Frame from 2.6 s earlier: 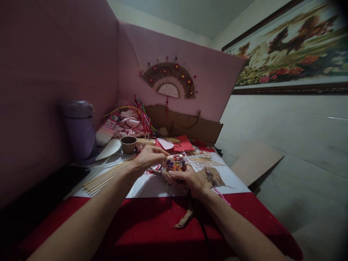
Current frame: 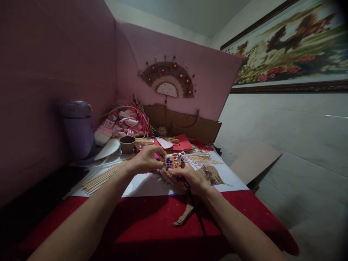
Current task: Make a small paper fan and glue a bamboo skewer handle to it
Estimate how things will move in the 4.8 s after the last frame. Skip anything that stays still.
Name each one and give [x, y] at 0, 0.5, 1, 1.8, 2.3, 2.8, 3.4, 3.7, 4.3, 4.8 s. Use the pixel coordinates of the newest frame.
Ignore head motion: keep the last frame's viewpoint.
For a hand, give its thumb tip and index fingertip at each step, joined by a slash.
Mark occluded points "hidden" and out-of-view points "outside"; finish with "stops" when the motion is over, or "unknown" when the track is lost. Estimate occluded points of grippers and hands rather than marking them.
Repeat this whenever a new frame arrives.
left hand: [162, 163]/[165, 160] [162, 163]/[164, 160] [162, 164]/[165, 160] [160, 144]/[161, 143] [167, 157]/[170, 156] unknown
right hand: [169, 170]/[174, 175] [169, 171]/[173, 175] [169, 171]/[172, 174] [172, 167]/[176, 175] [170, 169]/[176, 176] [169, 171]/[171, 175] [170, 169]/[175, 176] [171, 167]/[176, 174] [174, 164]/[177, 168] [174, 163]/[178, 168]

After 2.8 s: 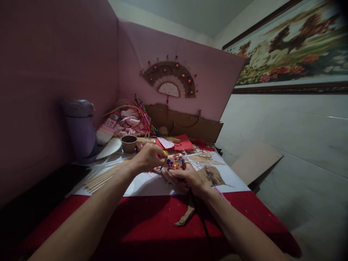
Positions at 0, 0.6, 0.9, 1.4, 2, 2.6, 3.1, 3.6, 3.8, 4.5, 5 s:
bead-decorated hot glue gun: [176, 164] [177, 162] [177, 160] [180, 157] stops
right hand: [171, 171]/[173, 175] [172, 169]/[177, 176] [173, 167]/[178, 174] [176, 163]/[179, 168] stops

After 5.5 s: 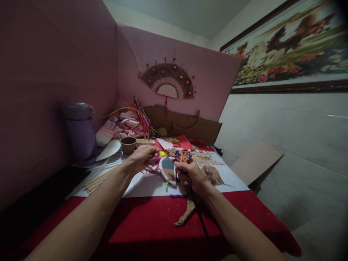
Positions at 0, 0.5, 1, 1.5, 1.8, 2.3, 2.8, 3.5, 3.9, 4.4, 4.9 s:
bead-decorated hot glue gun: [181, 156] [181, 156] [180, 156] [179, 157] [179, 156] [179, 156] [179, 156] [181, 155] [180, 155] [179, 156] [175, 163]
left hand: [159, 149]/[159, 152] [159, 150]/[158, 153] [155, 149]/[149, 152] [157, 153]/[153, 154] [156, 150]/[156, 149] [152, 140]/[151, 143] [152, 140]/[156, 143] unknown

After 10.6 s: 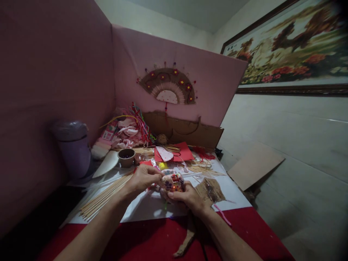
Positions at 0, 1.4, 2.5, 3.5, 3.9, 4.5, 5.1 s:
left hand: [165, 177]/[166, 180] [166, 179]/[168, 178] [158, 179]/[167, 176] [169, 182]/[167, 179] [167, 182]/[168, 180] [170, 182]/[167, 177] [170, 180]/[168, 177]

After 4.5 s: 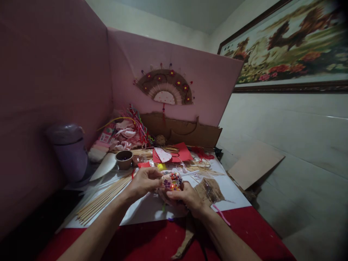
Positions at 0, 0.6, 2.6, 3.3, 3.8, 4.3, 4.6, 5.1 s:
bead-decorated hot glue gun: [172, 183] [173, 182] [173, 183] [174, 182] [174, 183] [180, 173] [181, 172] [183, 171]
left hand: [167, 183]/[165, 179] [167, 181]/[166, 178] [159, 180]/[164, 182] [164, 175]/[164, 175] [161, 176]/[161, 180] [165, 174]/[166, 176] [160, 167]/[160, 166] [158, 165]/[161, 168]
right hand: [169, 193]/[168, 194] [169, 193]/[168, 194] [170, 195]/[169, 195] [170, 193]/[171, 193] [168, 193]/[168, 193] [177, 180]/[180, 186] [177, 180]/[182, 188] [178, 177]/[182, 183]

